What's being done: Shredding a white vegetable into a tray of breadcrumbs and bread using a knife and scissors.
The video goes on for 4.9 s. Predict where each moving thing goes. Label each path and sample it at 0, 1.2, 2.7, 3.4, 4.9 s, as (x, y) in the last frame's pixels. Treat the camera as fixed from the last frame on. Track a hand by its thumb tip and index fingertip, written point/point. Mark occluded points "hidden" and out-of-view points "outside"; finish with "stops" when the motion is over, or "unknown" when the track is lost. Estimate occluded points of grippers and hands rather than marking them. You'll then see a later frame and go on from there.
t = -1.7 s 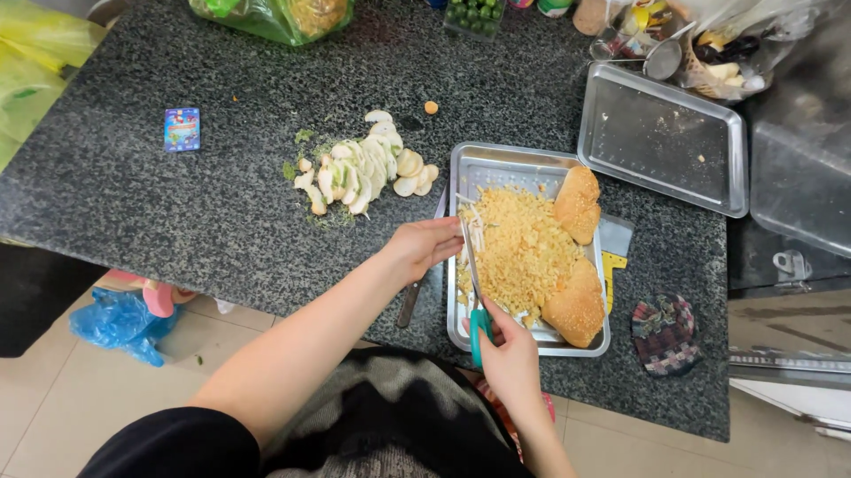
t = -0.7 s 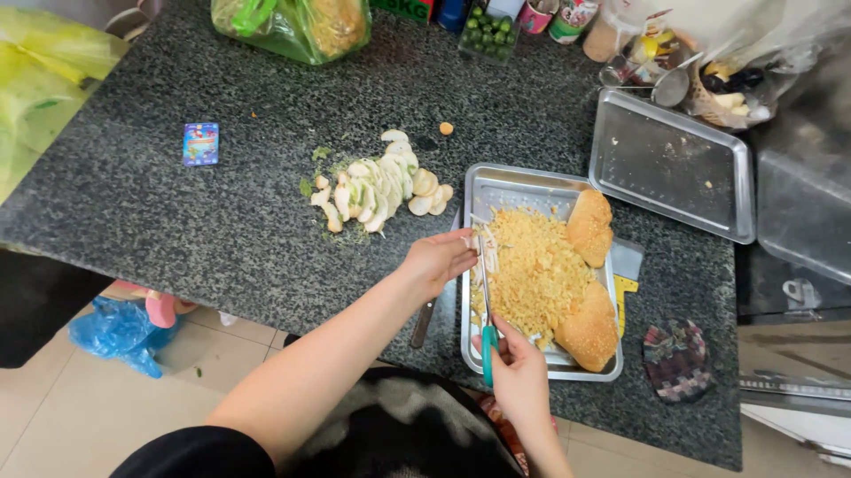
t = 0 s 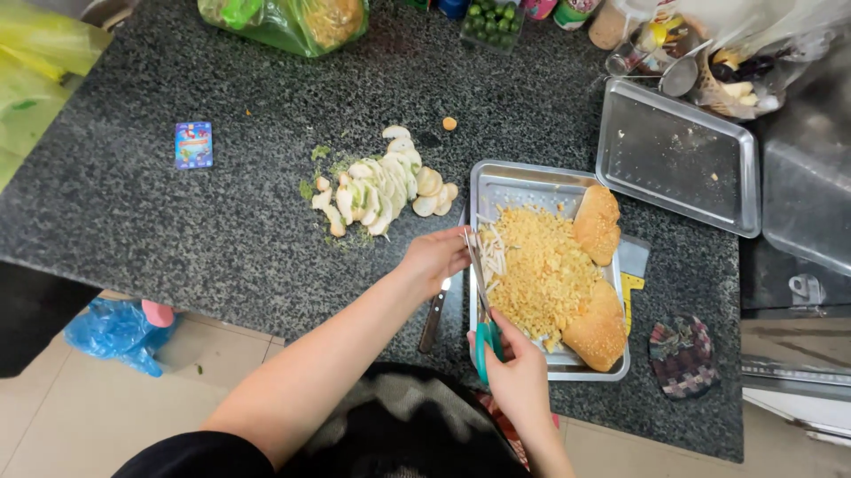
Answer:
teal-handled scissors: (484, 312) (495, 294) (513, 297) (482, 278) (461, 304)
small white vegetable slice: (467, 240) (486, 225) hidden hidden hidden
long white vegetable slice: (334, 219) (334, 219) (334, 219) (317, 221) (445, 222)
left hand: (467, 239)/(471, 233) (482, 225)/(484, 219) (331, 243)/(333, 234) (309, 236)/(302, 218) (438, 255)/(443, 236)
right hand: (472, 342)/(490, 315) (482, 323)/(498, 303) (501, 318)/(500, 301) (471, 297)/(472, 283) (454, 330)/(453, 305)

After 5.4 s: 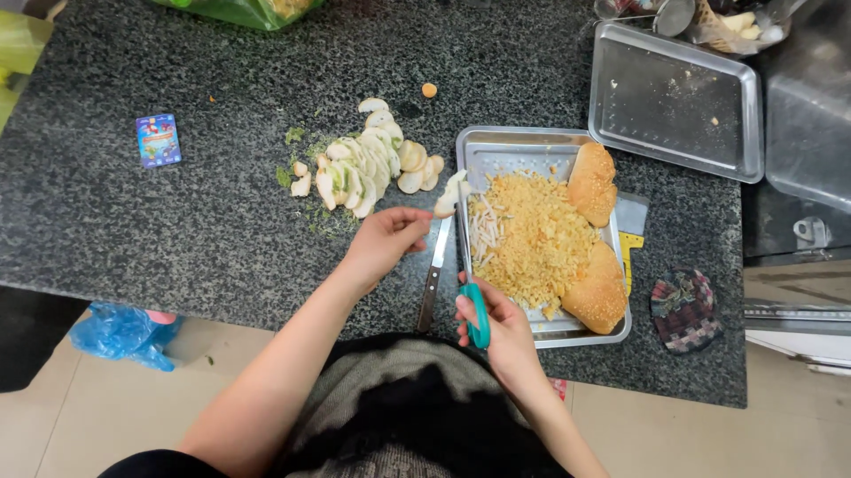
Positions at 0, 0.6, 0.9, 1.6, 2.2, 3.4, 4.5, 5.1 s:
teal-handled scissors: (469, 278) (488, 272) (490, 273) (497, 286) (511, 287) (512, 287) (504, 287) (504, 287)
long white vegetable slice: (451, 194) (482, 189) (482, 189) (485, 208) (502, 219) (504, 213) (499, 215) (495, 214)
vegetable end piece with tan skin: hidden (419, 220) (395, 229) (341, 250) stops
left hand: (428, 225)/(427, 218) (427, 225)/(422, 219) (390, 222)/(370, 200) (476, 212)/(471, 217) (498, 218)/(491, 224) (494, 218)/(497, 225) (495, 218)/(488, 219) (494, 219)/(489, 215)
right hand: (457, 300)/(461, 279) (473, 291)/(475, 278) (476, 293)/(480, 278) (484, 309)/(494, 287) (497, 308)/(508, 293) (501, 311)/(505, 291) (488, 305)/(501, 292) (490, 306)/(499, 292)

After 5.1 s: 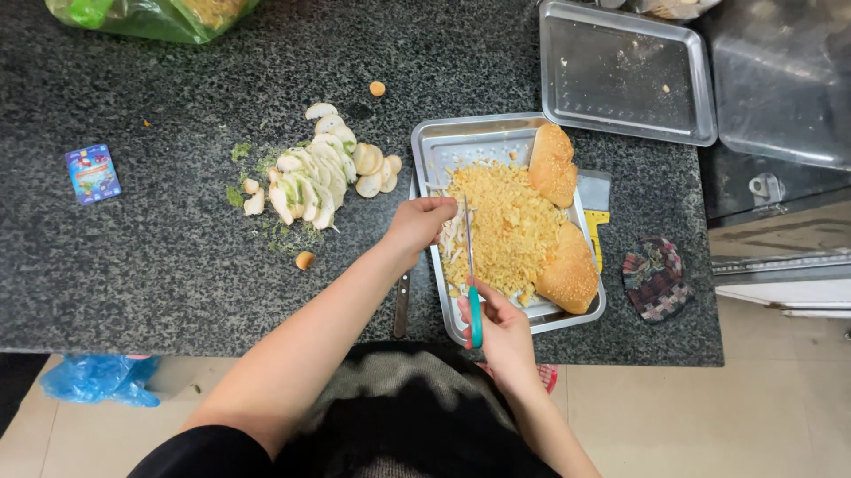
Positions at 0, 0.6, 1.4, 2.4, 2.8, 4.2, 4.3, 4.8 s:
teal-handled scissors: (472, 279) (484, 260) (457, 274) (462, 274) (459, 274) (458, 267) (457, 265) (464, 274)
vegetable end piece with tan skin: (304, 260) (304, 260) (388, 207) (448, 216) (448, 218) (437, 226) stops
left hand: (455, 211)/(451, 207) (399, 252)/(396, 226) (380, 211)/(389, 213) (448, 219)/(444, 210) (446, 220)/(444, 214) (435, 225)/(438, 222) stops
right hand: (459, 300)/(468, 284) (478, 283)/(475, 267) (448, 302)/(455, 272) (448, 303)/(466, 276) (445, 302)/(461, 276) (447, 303)/(466, 272) (449, 300)/(467, 270) (465, 308)/(470, 270)

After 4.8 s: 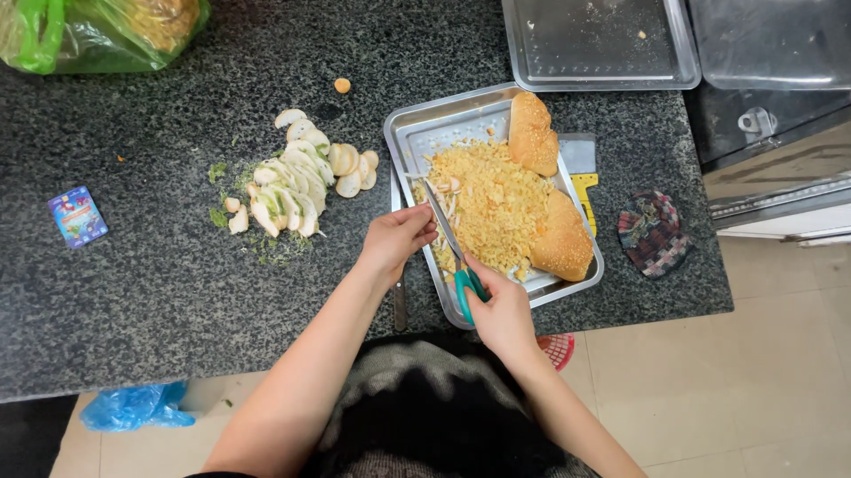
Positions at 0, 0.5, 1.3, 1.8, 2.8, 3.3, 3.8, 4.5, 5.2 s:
teal-handled scissors: (460, 259) (453, 252) (451, 249) (458, 257) (457, 256) (451, 254) (457, 253) (494, 244) (500, 244)
vegetable end piece with tan skin: (431, 212) (427, 213) (424, 213) (428, 212) (420, 207) (413, 204) (411, 197) hidden hidden
left hand: (428, 213)/(431, 209) (428, 213)/(431, 211) (431, 214)/(431, 212) (427, 216)/(426, 210) (421, 215)/(415, 205) (424, 210)/(416, 202) (420, 214)/(407, 194) (420, 213)/(413, 188) (451, 181)/(451, 183)
right hand: (466, 293)/(465, 254) (453, 291)/(461, 251) (449, 290)/(463, 249) (464, 289)/(465, 251) (459, 292)/(462, 253) (457, 293)/(463, 250) (464, 289)/(464, 246) (473, 262)/(496, 242) (488, 263)/(500, 249)

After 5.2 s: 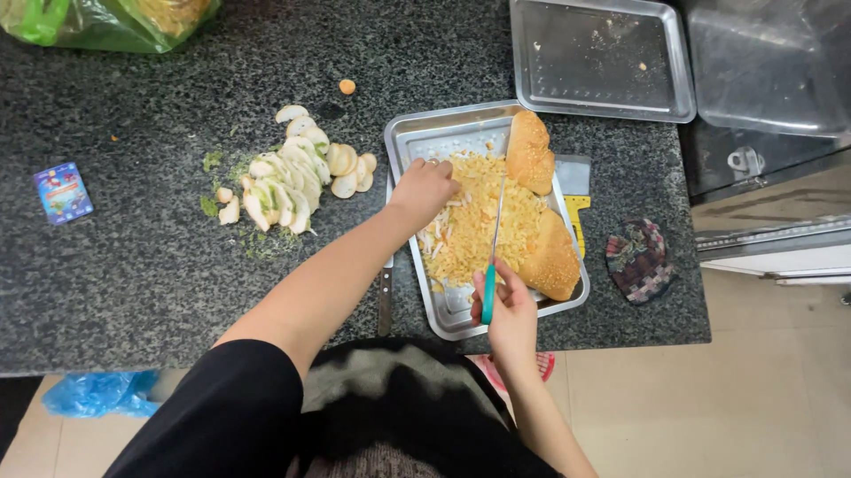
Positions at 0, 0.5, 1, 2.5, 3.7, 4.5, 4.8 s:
teal-handled scissors: (492, 258) (462, 253) (456, 251) (474, 252) (449, 251) (441, 256) (437, 257)
left hand: (448, 189)/(448, 192) (442, 195)/(436, 192) (441, 200)/(437, 199) (437, 207)/(435, 194) (247, 219)/(233, 219) (249, 215)/(234, 208) (259, 200)/(254, 197)
right hand: (479, 275)/(492, 262) (447, 274)/(466, 249) (436, 280)/(459, 252) (452, 272)/(477, 251) (437, 278)/(453, 254) (429, 284)/(446, 258) (424, 283)/(439, 255)

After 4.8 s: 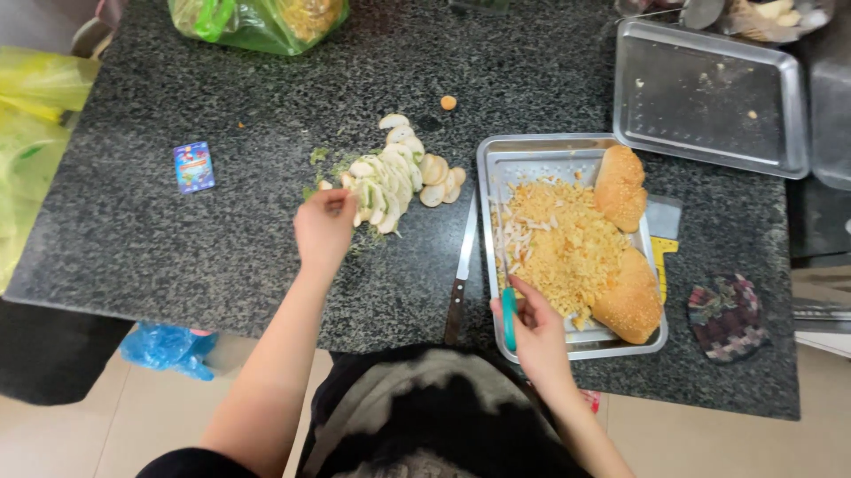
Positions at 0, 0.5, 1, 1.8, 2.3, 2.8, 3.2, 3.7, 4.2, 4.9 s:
teal-handled scissors: (508, 281) (508, 281) (525, 286) (524, 286) (522, 288) (520, 288) (521, 292) (528, 294) stops
short white vegetable wedge: (342, 202) (497, 228) (513, 232) (512, 234) (511, 234) (507, 235) (505, 234) (511, 230) stops
left hand: (351, 201)/(346, 198) (491, 231)/(483, 232) (510, 233)/(499, 233) (511, 230)/(501, 232) (508, 231)/(501, 234) (504, 231)/(500, 233) (502, 229)/(500, 231) (506, 226)/(503, 226) stops
right hand: (493, 305)/(510, 280) (495, 302)/(511, 280) (512, 307)/(528, 287) (506, 307)/(525, 287) (506, 309)/(526, 289) (504, 314)/(523, 289) (504, 314)/(526, 290) (512, 315)/(533, 289) (512, 318)/(533, 289) (516, 324)/(532, 295)

